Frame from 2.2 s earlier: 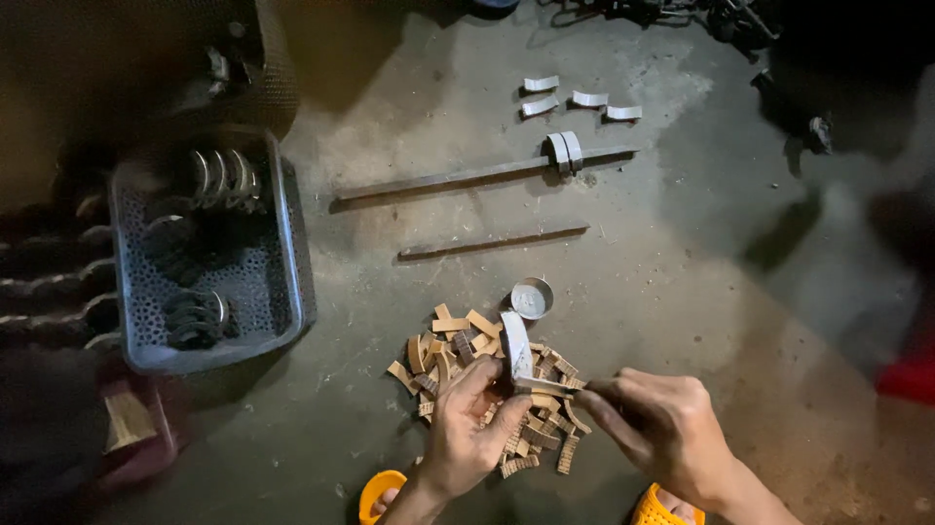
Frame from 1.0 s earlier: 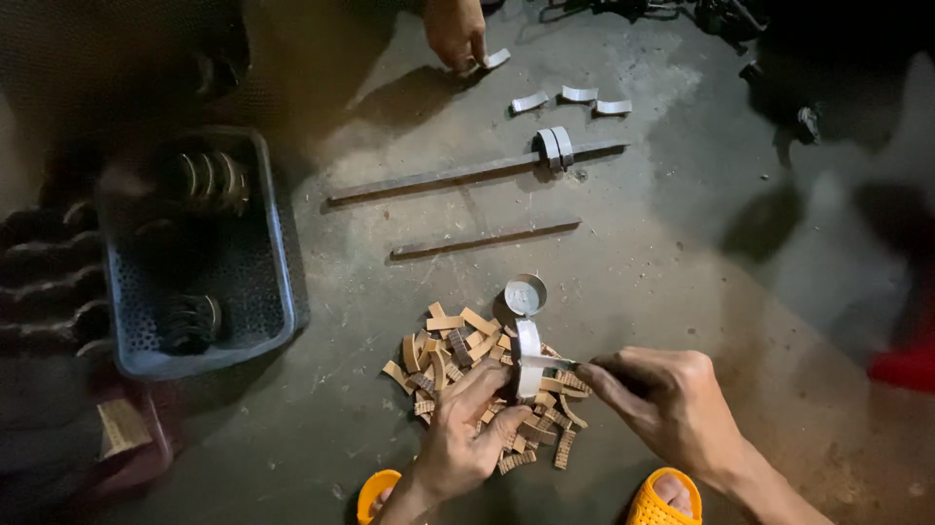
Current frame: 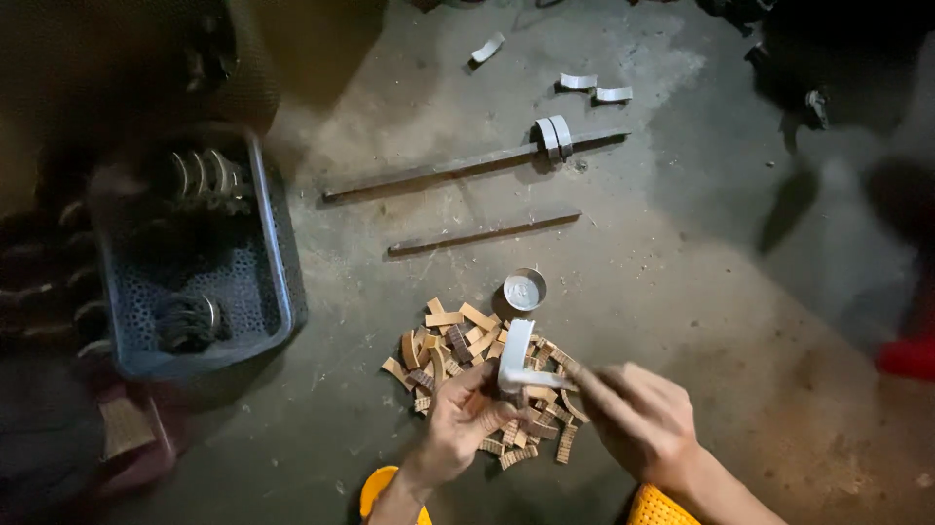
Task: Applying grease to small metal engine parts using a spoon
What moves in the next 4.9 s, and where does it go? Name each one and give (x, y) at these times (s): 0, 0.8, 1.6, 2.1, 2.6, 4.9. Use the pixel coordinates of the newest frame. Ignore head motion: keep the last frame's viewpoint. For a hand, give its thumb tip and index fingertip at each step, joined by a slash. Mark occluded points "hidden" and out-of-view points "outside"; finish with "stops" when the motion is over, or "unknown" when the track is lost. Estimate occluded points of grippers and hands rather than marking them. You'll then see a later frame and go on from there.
flat metal spoon with dark handle: (561, 382) (595, 378) (593, 371) (566, 370) (610, 399) (618, 446)
curved metal brake shoe: (514, 354) (523, 145) (564, 158) stops
pile of tan curved brake linings: (485, 379) (485, 379) (485, 379) (485, 379) (485, 379) (441, 378)
left hand: (513, 409)/(525, 387) (511, 182)/(503, 167) (505, 232)/(505, 218) unknown
right hand: (581, 387)/(574, 363) (606, 399)/(599, 387) (595, 388)/(591, 378) (576, 385)/(570, 375) (617, 416)/(610, 408) (620, 464)/(610, 460)

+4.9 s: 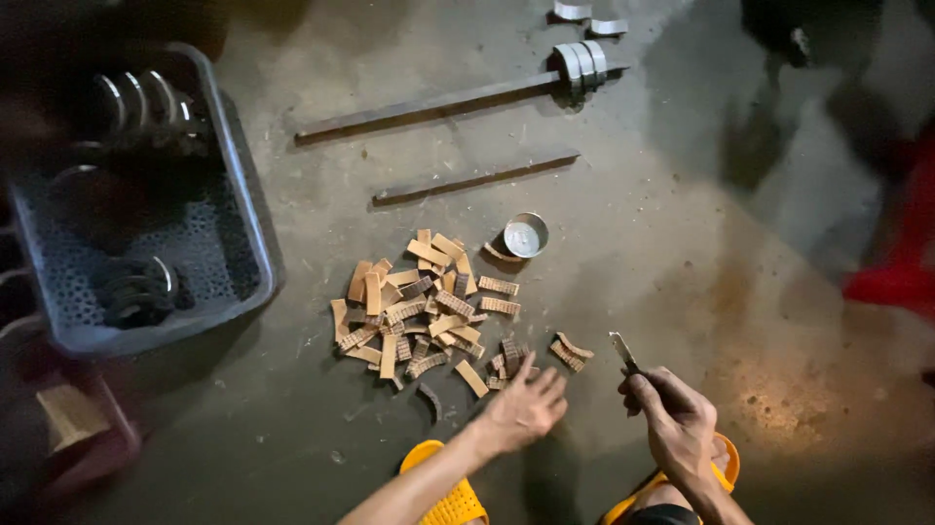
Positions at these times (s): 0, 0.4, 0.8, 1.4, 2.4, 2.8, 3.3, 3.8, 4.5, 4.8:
flat metal spoon with dark handle: (631, 365) (630, 364) (642, 361) (643, 363) (598, 358) (586, 360) (580, 367) (594, 364) (574, 353) (570, 330)
pile of tan curved brake linings: (428, 318) (417, 312) (414, 296) (405, 311) (398, 326) (401, 320) (397, 321) (376, 327) (382, 326) (355, 337)
left hand: (543, 399)/(547, 393) (555, 352)/(567, 340) (503, 327)/(506, 325) (493, 281)/(486, 280) (385, 408)/(374, 398) (391, 385)/(389, 368) (480, 386)/(486, 376) (380, 386)/(369, 372) (408, 394)/(388, 371) (455, 405)/(448, 380)
right hand: (635, 382)/(624, 379) (635, 381)/(625, 377) (648, 380)/(638, 379) (644, 382)/(635, 385) (603, 375)/(595, 373) (595, 379)/(586, 371) (593, 387)/(583, 389) (606, 379)/(594, 378) (588, 368)/(574, 366) (581, 344)/(570, 345)

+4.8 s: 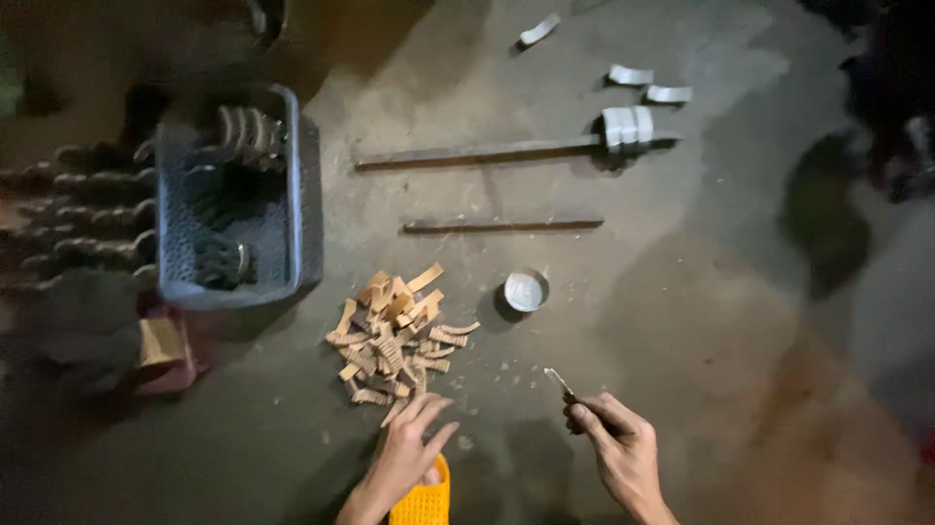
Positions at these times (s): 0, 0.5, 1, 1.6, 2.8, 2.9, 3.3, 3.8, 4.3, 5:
flat metal spoon with dark handle: (571, 395) (608, 384) (577, 372) (561, 358) (560, 347) (560, 343) (565, 344) (570, 343) (591, 334) (580, 343)
small round tin of grease: (526, 290) (526, 290) (521, 299) (508, 346) (529, 320) (533, 314) (547, 315) stops
left hand: (450, 429)/(451, 405) (482, 363)/(479, 327) (548, 335)/(521, 282) (518, 371)/(515, 311) (542, 347)/(523, 292) (543, 341)/(525, 291) (503, 351)/(483, 299) (320, 390)/(308, 371) (215, 262)/(200, 255) (231, 220)/(227, 225)
right hand: (576, 413)/(568, 411) (601, 407)/(618, 381) (579, 395)/(587, 378) (573, 373)/(573, 362) (570, 362)/(564, 358) (569, 357)/(567, 353) (572, 356)/(575, 346) (572, 359)/(579, 337) (596, 349)/(604, 343) unknown

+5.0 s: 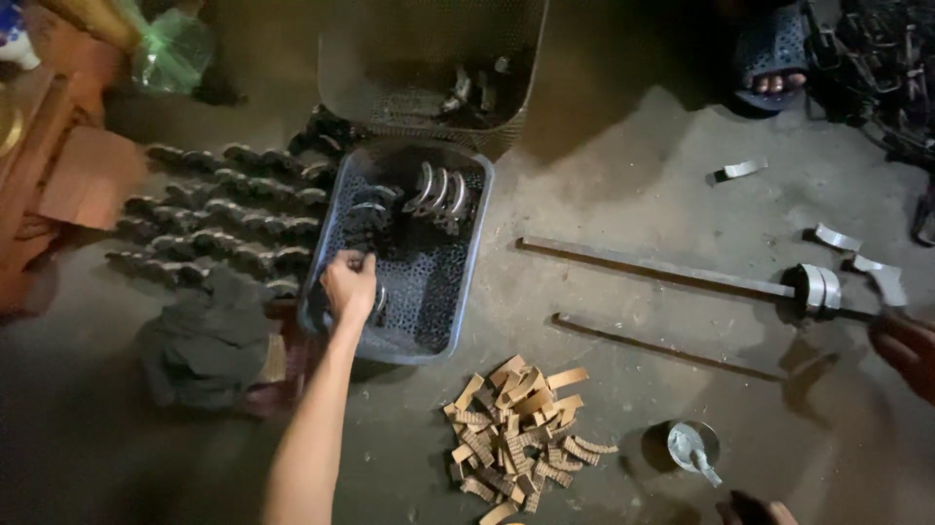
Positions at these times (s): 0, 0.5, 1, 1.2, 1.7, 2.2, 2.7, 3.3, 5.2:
flat metal spoon with dark handle: (724, 495) (725, 506) (793, 517) outside outside outside outside outside outside
curved metal brake shoe: (355, 264) (363, 227) (568, 401) (740, 483) outside outside outside outside (807, 300)
left hand: (370, 257)/(363, 259) (361, 242)/(354, 240) (549, 433)/(556, 412) (701, 524)/(709, 507) outside outside outside outside (757, 369)/(745, 368)

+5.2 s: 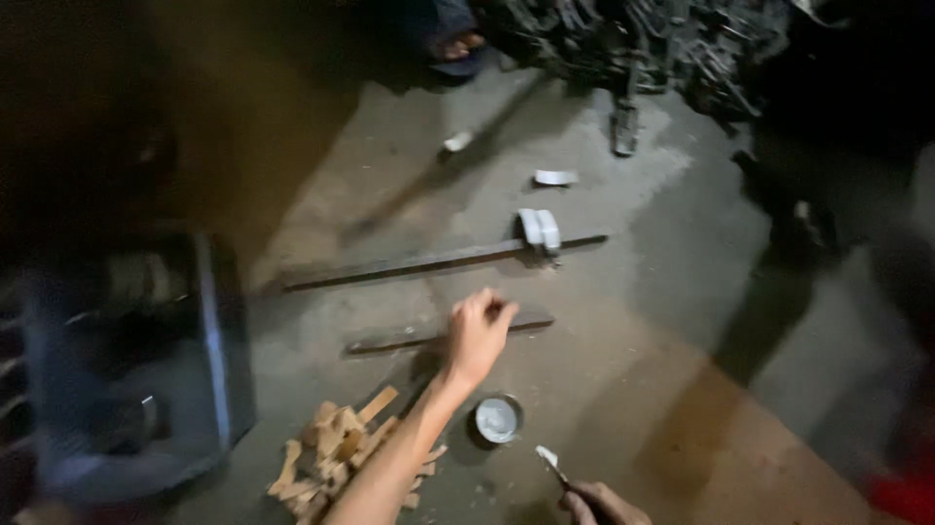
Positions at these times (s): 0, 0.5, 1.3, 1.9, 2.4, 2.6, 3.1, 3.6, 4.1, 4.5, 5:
flat metal spoon with dark handle: (564, 480) (560, 468) (552, 446) (602, 521) (599, 503) outside outside (607, 514) (662, 467) (617, 429) (603, 471)
curved metal brake shoe: hidden hidden (75, 350) (534, 491) (530, 496) (527, 496) (543, 511) outside (551, 512) (522, 431) (524, 233)
left hand: (517, 307)/(508, 310) (59, 386)/(55, 387) (84, 367)/(86, 360) outside outside outside outside outside outside (517, 475)/(524, 461) (525, 261)/(519, 243)

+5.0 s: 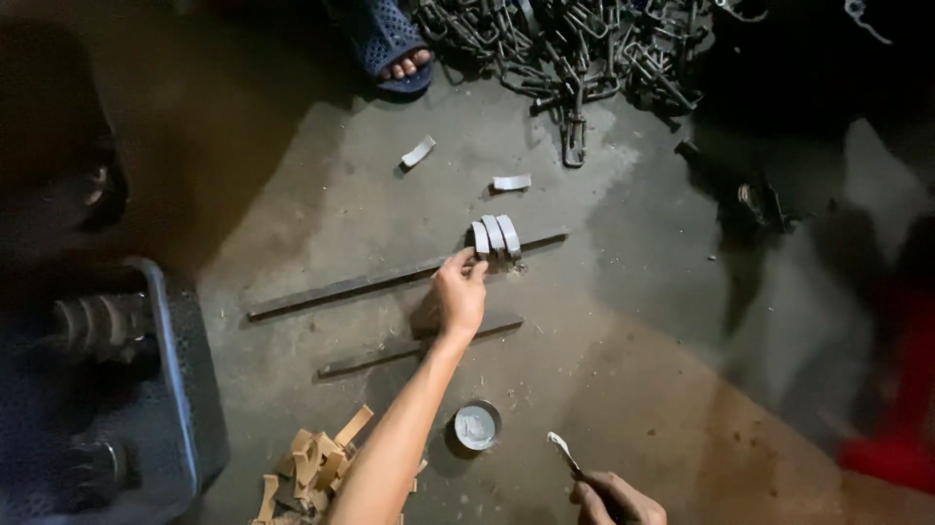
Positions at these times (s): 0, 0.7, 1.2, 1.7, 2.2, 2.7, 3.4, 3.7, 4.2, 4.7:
flat metal spoon with dark handle: (576, 468) (562, 459) (555, 453) (548, 448) (555, 429) outside outside outside outside (597, 514)
curved metal brake shoe: (479, 239) (496, 230) stops
curved metal brake shoe: hidden hidden hidden (77, 338) (183, 425) (512, 491) (512, 501) (523, 514) outside outside
left hand: (483, 267)/(475, 250) (374, 445)/(370, 415) (9, 451)/(1, 451) (101, 339)/(91, 354) (188, 453)/(199, 401) outside outside outside outside outside
right hand: (583, 490)/(575, 484) (571, 480)/(572, 459) unknown

